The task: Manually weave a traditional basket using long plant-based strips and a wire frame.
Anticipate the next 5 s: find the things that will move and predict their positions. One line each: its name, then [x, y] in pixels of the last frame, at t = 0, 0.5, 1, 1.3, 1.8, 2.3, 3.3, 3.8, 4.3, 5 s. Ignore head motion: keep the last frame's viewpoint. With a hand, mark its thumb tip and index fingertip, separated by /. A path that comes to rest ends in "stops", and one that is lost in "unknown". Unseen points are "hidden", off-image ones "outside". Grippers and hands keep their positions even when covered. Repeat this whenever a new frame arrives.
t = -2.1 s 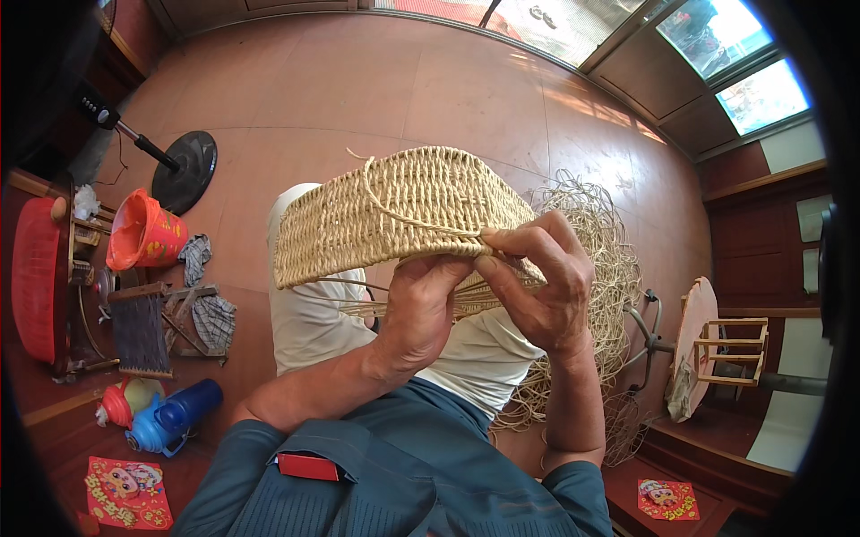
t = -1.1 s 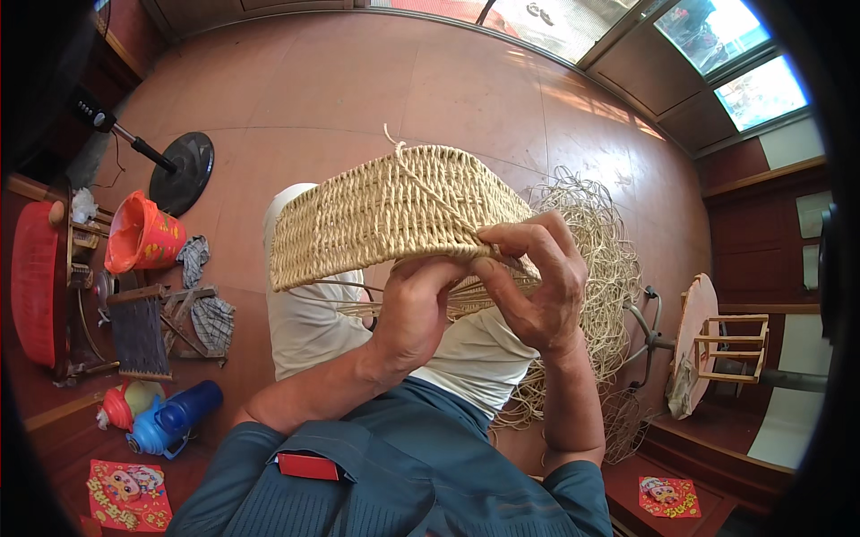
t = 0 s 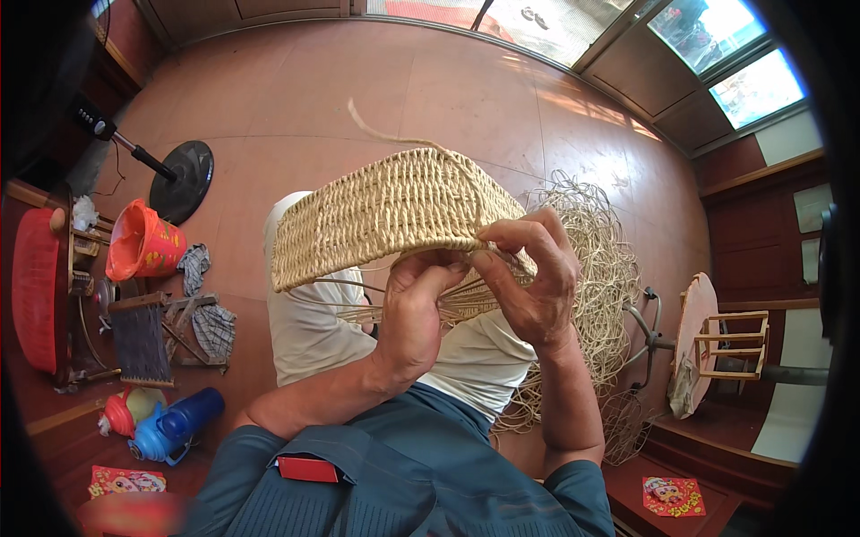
partly woven wire-frame basket: [403, 222] [403, 216] [422, 211] [418, 210] [422, 211] [416, 219] [424, 216] [418, 220] [411, 224] [422, 211]
short twisted straw strand: [450, 157] [431, 185] [498, 192] [483, 198] [458, 210] [449, 224] [448, 195] [437, 184] [427, 215] [426, 233]
left hand: [451, 266]/[462, 241] [470, 281]/[464, 252] [455, 287]/[457, 270] [434, 271]/[439, 254] [411, 286]/[431, 256] [400, 283]/[425, 251] [418, 245]/[419, 242] [401, 235]/[416, 220] [404, 272]/[401, 271] [414, 267]/[413, 274]
right hand: [476, 253]/[485, 232] [477, 239]/[483, 220] [470, 234]/[478, 222] [467, 232]/[474, 221] [459, 228]/[471, 214] [471, 187]/[479, 182] [467, 145]/[473, 145] [454, 132]/[458, 133] [456, 139]/[463, 136] [433, 248]/[428, 222]

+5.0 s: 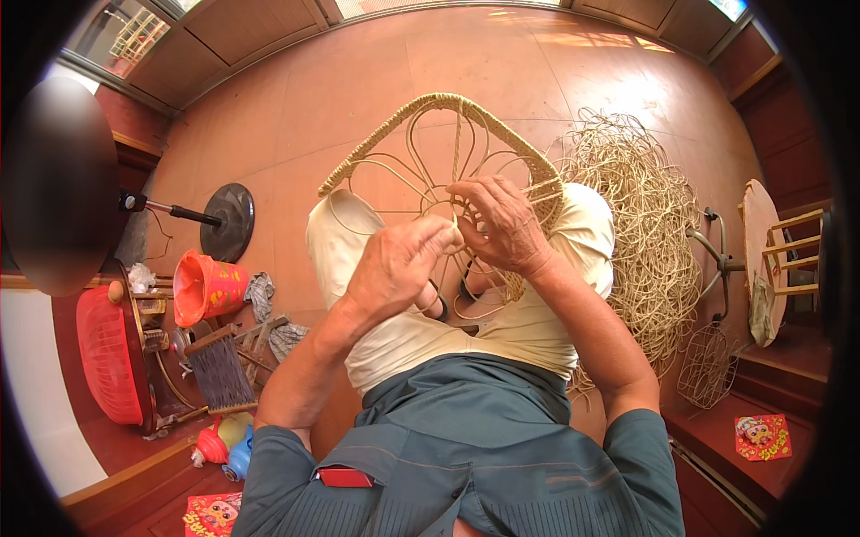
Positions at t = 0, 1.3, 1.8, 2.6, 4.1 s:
partly woven wire-frame basket: [443, 181] [445, 183] [447, 182] [447, 188] [446, 200]
short twisted straw strand: [454, 201] [454, 188] [463, 185] [442, 220] hidden
left hand: [448, 236]/[452, 244] [445, 229]/[444, 212] [466, 216]/[474, 204] [419, 255]/[421, 285] [316, 224]/[320, 247]
right hand: [467, 214]/[454, 190] [459, 200]/[452, 188] [468, 201]/[459, 193] [461, 198]/[458, 194] [639, 259]/[634, 259]

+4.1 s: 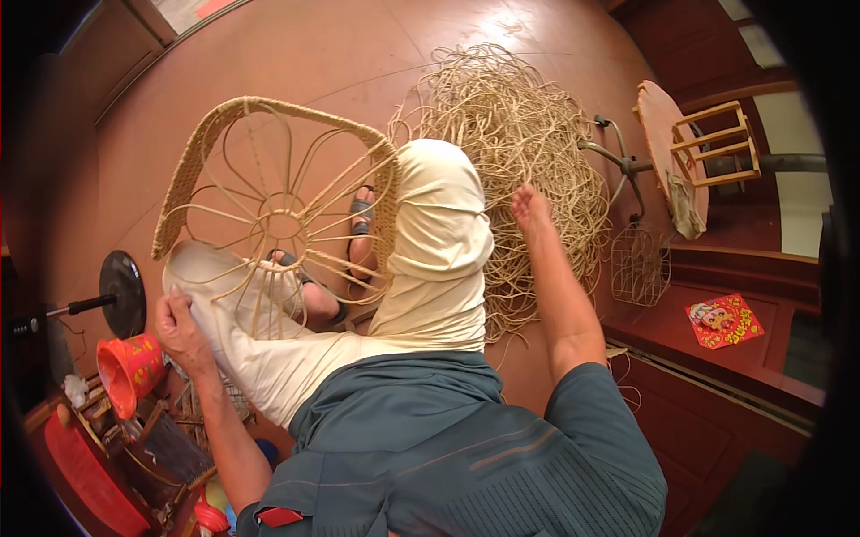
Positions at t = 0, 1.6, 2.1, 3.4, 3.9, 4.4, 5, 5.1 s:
long twisted straw strand: hidden [536, 152] [415, 204] [333, 306] [323, 352] [310, 391] [291, 370] [290, 373]
left hand: [171, 287]/[186, 306] [176, 306]/[189, 313] [401, 324]/[402, 282] [81, 359]/[91, 358] [73, 374]/[84, 372] [56, 376]/[52, 374] [415, 353]/[411, 323] [413, 359]/[411, 339]
right hand: [524, 182]/[518, 184] [543, 145]/[540, 137] [414, 244]/[382, 240] [518, 186]/[506, 194] [515, 205]/[498, 216] [501, 245]/[484, 254] [498, 227]/[473, 230] [482, 229]/[457, 233]

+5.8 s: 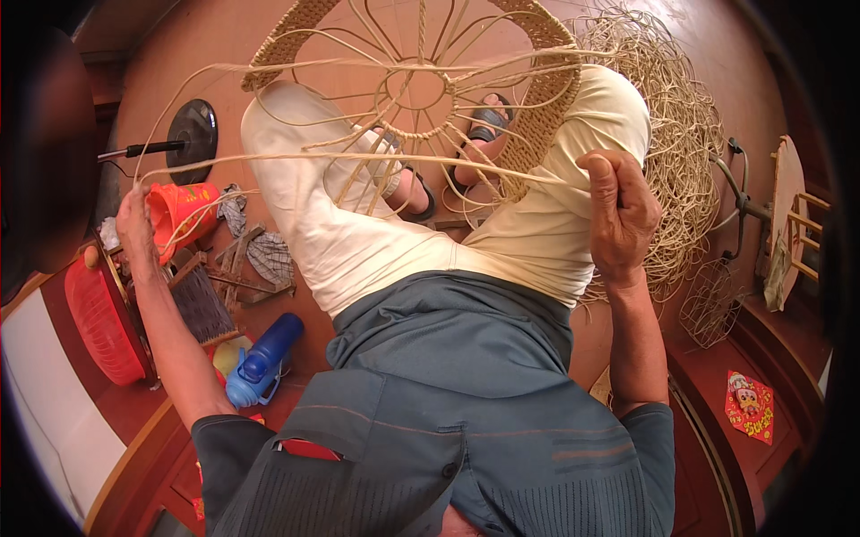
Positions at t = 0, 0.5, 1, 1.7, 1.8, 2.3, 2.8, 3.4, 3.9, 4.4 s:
partly woven wire-frame basket: [419, 91] [419, 91] [419, 91] [419, 91] [418, 68] [417, 65] [424, 59] stops
long twisted straw strand: [363, 157] [315, 211] [402, 177] [342, 138] [345, 136] [339, 116] [431, 157] [297, 173] [301, 173] [302, 167]
left hand: [137, 187]/[146, 187] [452, 216]/[463, 161] [334, 198]/[331, 169] [295, 135]/[315, 122] [295, 131]/[311, 121] [294, 111]/[297, 103] [399, 78]/[403, 66] [410, 79]/[406, 66] [415, 75]/[413, 59] [423, 78]/[420, 62]
right hand: [592, 156]/[586, 158] [482, 179]/[487, 175] [494, 162]/[494, 162] [440, 116]/[425, 98] [435, 114]/[411, 94] [437, 109]/[430, 98] [449, 112]/[443, 101] stops

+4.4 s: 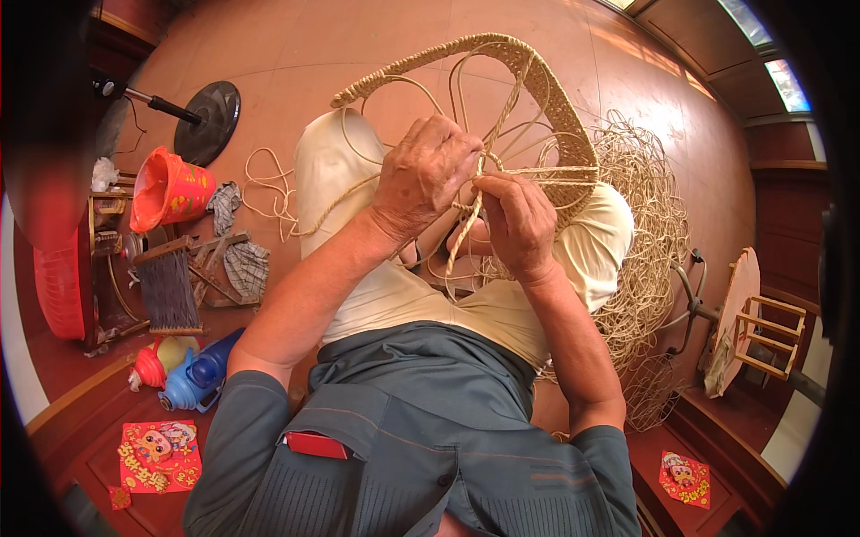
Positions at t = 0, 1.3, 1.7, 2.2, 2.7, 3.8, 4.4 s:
long twisted straw strand: [343, 197] [352, 197] [351, 197] [349, 195] [360, 190] [368, 188] [339, 212]
left hand: [471, 158]/[475, 144] [467, 154]/[476, 142] [471, 153]/[477, 142] [463, 153]/[473, 142] [486, 191]/[476, 152] [470, 180]/[468, 203] [425, 115]/[459, 147]
right hand: [481, 190]/[482, 180] [481, 116]/[482, 113] [505, 158]/[487, 114] [491, 153]/[464, 95] [494, 148]/[461, 99] [492, 163]/[487, 151] [481, 148]/[487, 139]

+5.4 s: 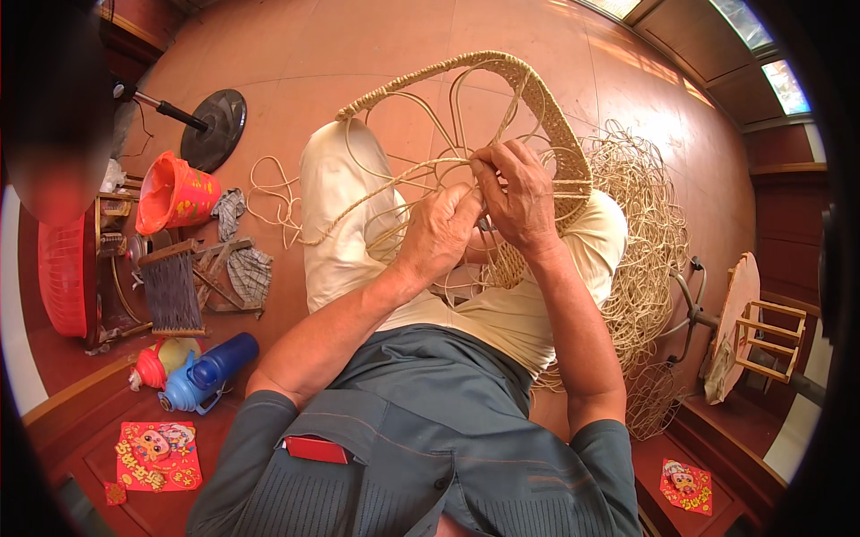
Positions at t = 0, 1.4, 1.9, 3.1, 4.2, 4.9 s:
long twisted straw strand: [370, 195] [368, 173] [370, 167] [374, 161] [382, 166] [382, 164]
left hand: [480, 194]/[467, 219] [472, 195]/[463, 231] [466, 190]/[458, 223] [481, 171]/[488, 187] [474, 232]/[454, 248] [492, 230]/[465, 252]

